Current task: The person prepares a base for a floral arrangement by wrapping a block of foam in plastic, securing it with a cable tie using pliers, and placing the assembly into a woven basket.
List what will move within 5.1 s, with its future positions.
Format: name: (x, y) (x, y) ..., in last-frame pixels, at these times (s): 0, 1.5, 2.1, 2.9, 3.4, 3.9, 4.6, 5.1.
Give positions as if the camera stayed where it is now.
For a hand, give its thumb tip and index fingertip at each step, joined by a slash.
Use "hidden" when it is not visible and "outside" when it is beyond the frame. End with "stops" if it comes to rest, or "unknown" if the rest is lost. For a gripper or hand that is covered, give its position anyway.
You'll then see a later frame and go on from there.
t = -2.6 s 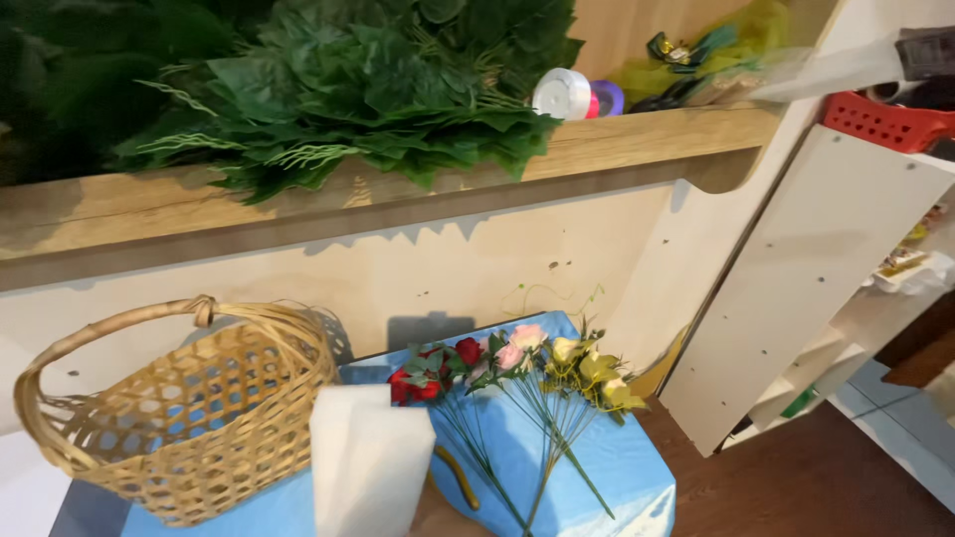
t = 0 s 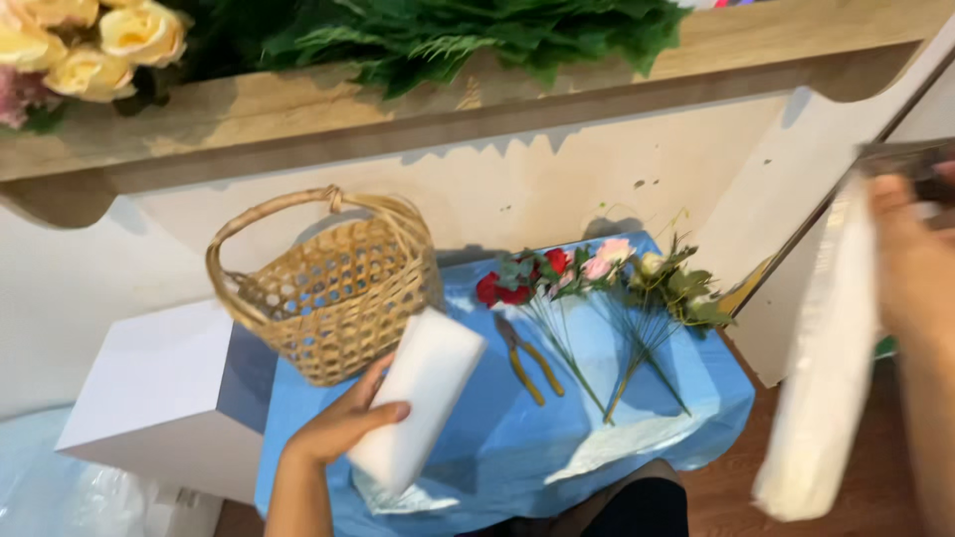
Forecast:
clear pack of cable ties: hidden (552, 323) (561, 327) (558, 328) (603, 352) (562, 315) (596, 321) (630, 336)
white cable tie: hidden hidden hidden (602, 341) (757, 298) (738, 294) (560, 319) (563, 332)
white cable tie: hidden hidden hidden hidden (765, 300) (744, 296) (587, 350) (571, 338)
left hand: (401, 405)/(400, 354) (575, 347)/(555, 330) (582, 348)/(562, 339) (580, 343)/(555, 337) (611, 366)/(580, 329) (559, 335)/(576, 324) (570, 324)/(594, 333) (567, 342)/(581, 360)

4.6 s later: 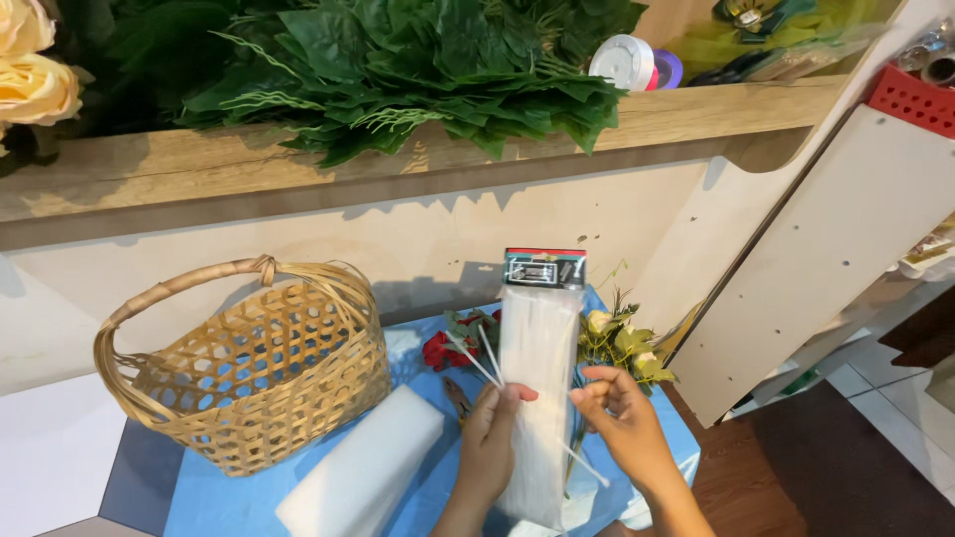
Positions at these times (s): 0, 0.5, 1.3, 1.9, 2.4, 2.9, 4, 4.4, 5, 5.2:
clear pack of cable ties: (537, 385) (575, 394) outside (47, 466) (74, 473) stops
white cable tie: (501, 385) (504, 399) outside outside outside outside (382, 453) (441, 417) (352, 439) (362, 440)
white cable tie: (530, 418) (512, 406) outside outside outside outside (438, 422) (429, 394) (430, 425) (432, 442)
left hand: (512, 391)/(536, 398) (509, 410)/(524, 429) outside outside (24, 527)/outside outside (350, 513)/(300, 511) (406, 502)/(428, 476) (342, 403)/(369, 395) (350, 405)/(369, 392)
right hand: (572, 398)/(574, 387) (583, 405)/(570, 397) (459, 449)/(447, 431) (488, 469)/(479, 458) outside outside (462, 475)/(440, 490) (463, 460)/(441, 485) (442, 440)/(425, 434) (444, 451)/(428, 447)

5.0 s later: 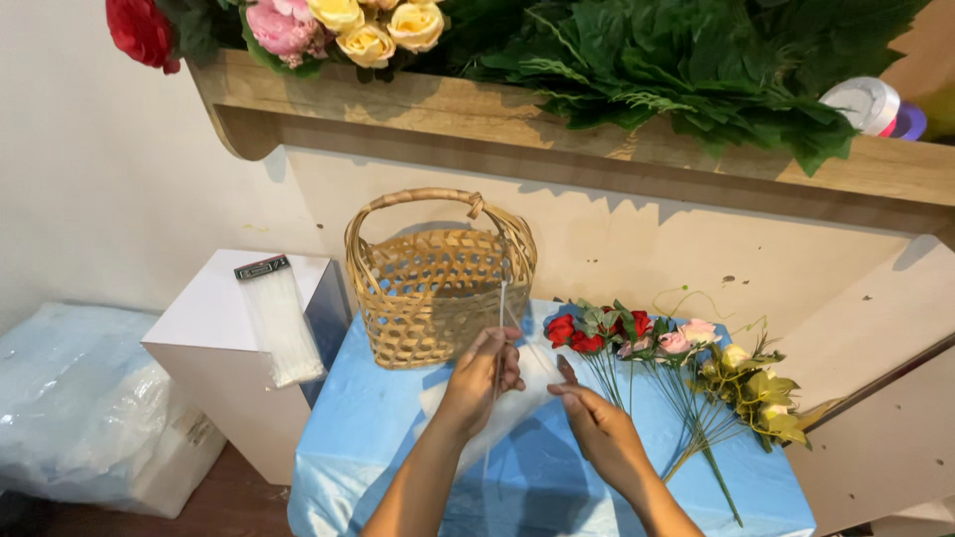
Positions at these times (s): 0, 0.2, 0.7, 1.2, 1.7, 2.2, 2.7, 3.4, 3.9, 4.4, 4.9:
white cable tie: (497, 365) (502, 370) (515, 380) (522, 385) (527, 393) (515, 401) (514, 405) (513, 398) (497, 387) (484, 383) (487, 381)
white cable tie: (560, 382) (553, 399) (555, 421) (554, 383) (575, 404) (573, 356) (571, 356) (565, 340) (548, 347) (525, 350) (527, 348)
left hand: (499, 332)/(519, 336) (502, 338)/(517, 334) (514, 348)/(530, 344) (519, 357)/(524, 334) (514, 351)/(520, 315) (512, 351)/(519, 319) (514, 355)/(519, 311) (518, 363)/(521, 319) (504, 342)/(507, 332) (497, 342)/(498, 340) (498, 345)/(499, 340)
right hand: (570, 397)/(551, 389) (564, 409)/(546, 402) (559, 424)/(542, 424) (550, 373)/(548, 378) (562, 366)/(553, 354) (566, 351)/(569, 339) (555, 348)/(557, 336) (569, 343)/(564, 331) (546, 347)/(540, 339) (525, 350)/(522, 343) (527, 348)/(523, 344)

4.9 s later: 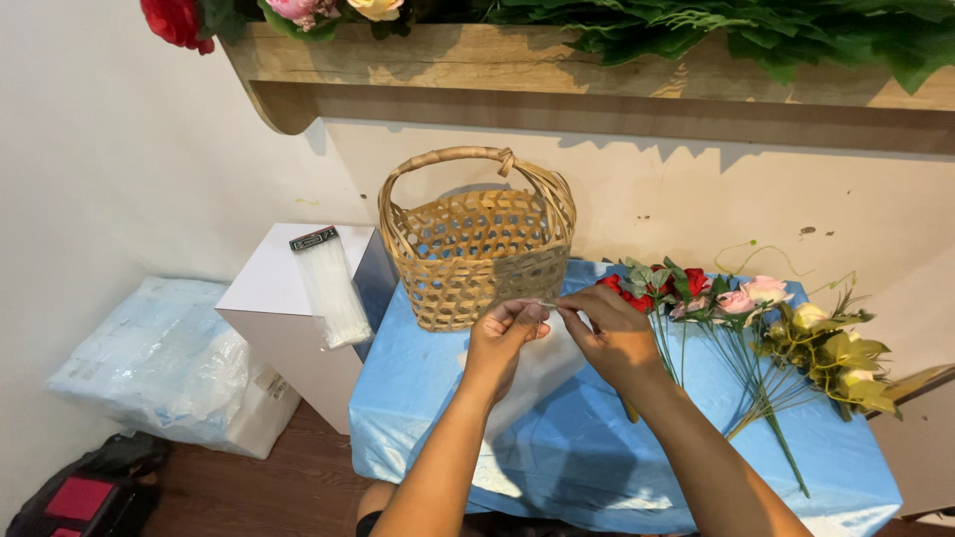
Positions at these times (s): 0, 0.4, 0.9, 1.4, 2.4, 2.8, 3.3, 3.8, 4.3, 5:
white cable tie: (525, 343) (529, 347) (524, 355) (529, 377) (514, 355) (513, 369) stops
white cable tie: (564, 309) (561, 314) (589, 300) (556, 313) (560, 304) (556, 302) (555, 303) (553, 304) (557, 310) (559, 308)
left hand: (536, 307)/(538, 302) (539, 311)/(541, 302) (515, 301)/(523, 294) (522, 302)/(531, 293) (530, 294)/(534, 288) (530, 296)/(535, 293) (531, 298)/(534, 298) (534, 300)/(537, 296) stops
right hand: (565, 309)/(560, 304) (559, 310)/(553, 306) (587, 305)/(586, 302) (558, 315)/(557, 318) (555, 306)/(554, 297) stops

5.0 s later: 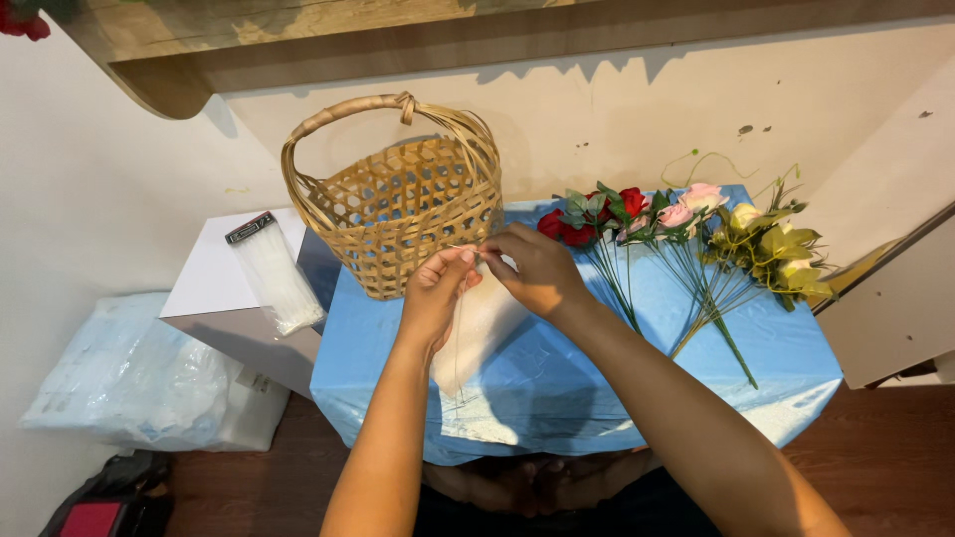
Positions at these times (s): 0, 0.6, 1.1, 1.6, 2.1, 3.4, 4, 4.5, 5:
white cable tie: (458, 325) (465, 312) (500, 299) (454, 304) (441, 324) (469, 268) (454, 254) (446, 257) (464, 295)
white cable tie: (489, 255) (532, 258) (574, 303) (478, 232) (410, 251) (577, 264) (547, 257) (542, 283) (518, 304)
left hand: (471, 251)/(473, 246) (467, 295)/(455, 267) (465, 381)/(464, 309) (488, 399)/(449, 315) (488, 400)/(450, 317) (470, 366)/(434, 307) (466, 373)/(434, 317) (435, 325)/(413, 285) (452, 301)/(453, 287)
right hand: (487, 256)/(483, 251) (512, 241)/(512, 234) (547, 237)/(537, 231) (473, 223)/(463, 215) (417, 254)/(405, 246) (557, 201)/(554, 191) (542, 228)/(540, 217) (537, 254)/(538, 243) (504, 293)/(506, 278)

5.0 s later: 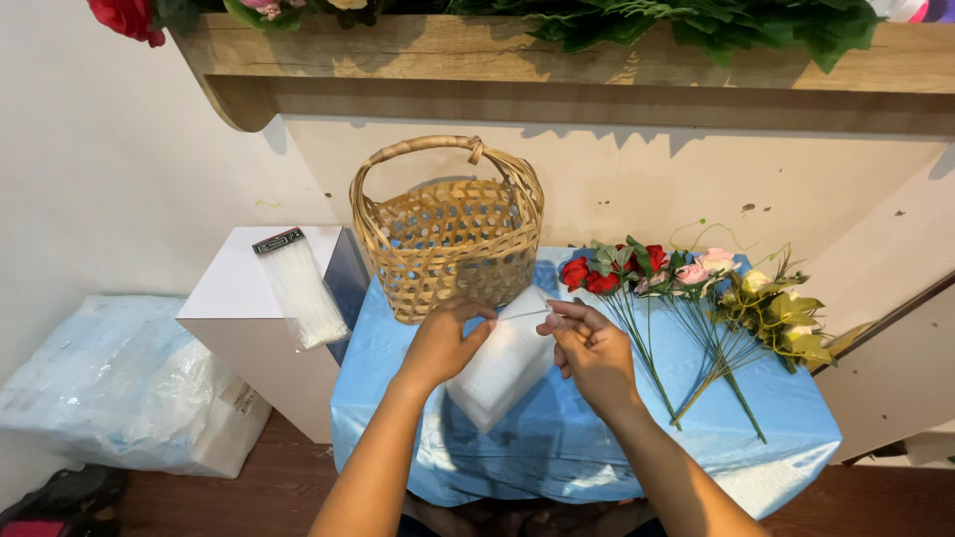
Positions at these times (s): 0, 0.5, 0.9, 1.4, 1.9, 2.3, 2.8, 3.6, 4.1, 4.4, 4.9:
stacked white foam blocks: (506, 358) (506, 358) (509, 353) (506, 337) (509, 341) (505, 344) (502, 343) (524, 354) stops
white cable tie: (507, 316) (514, 333) (515, 332) (512, 317) (505, 327) (504, 327) (502, 312) (518, 334) (518, 336) (517, 344) (518, 313)
white cable tie: (561, 328) (550, 378) (543, 395) (550, 371) (569, 354) (563, 352) (569, 369) (570, 352) (576, 379) (573, 371) (570, 364)
left hand: (495, 321)/(493, 309) (493, 323)/(491, 324) (498, 323)/(499, 339) (493, 331)/(496, 332) (478, 334)/(493, 337) (470, 349)/(491, 343) (457, 349)/(487, 344) (473, 357)/(460, 330) (487, 335)/(482, 326) (480, 342)/(475, 342) (560, 360)/(564, 355)
right hand: (551, 316)/(549, 304) (543, 375)/(541, 372) (529, 385)/(533, 390) (537, 362)/(541, 360) (555, 346)/(555, 337) (550, 342)/(554, 345) (542, 339)/(545, 346) (563, 350)/(562, 349) stops

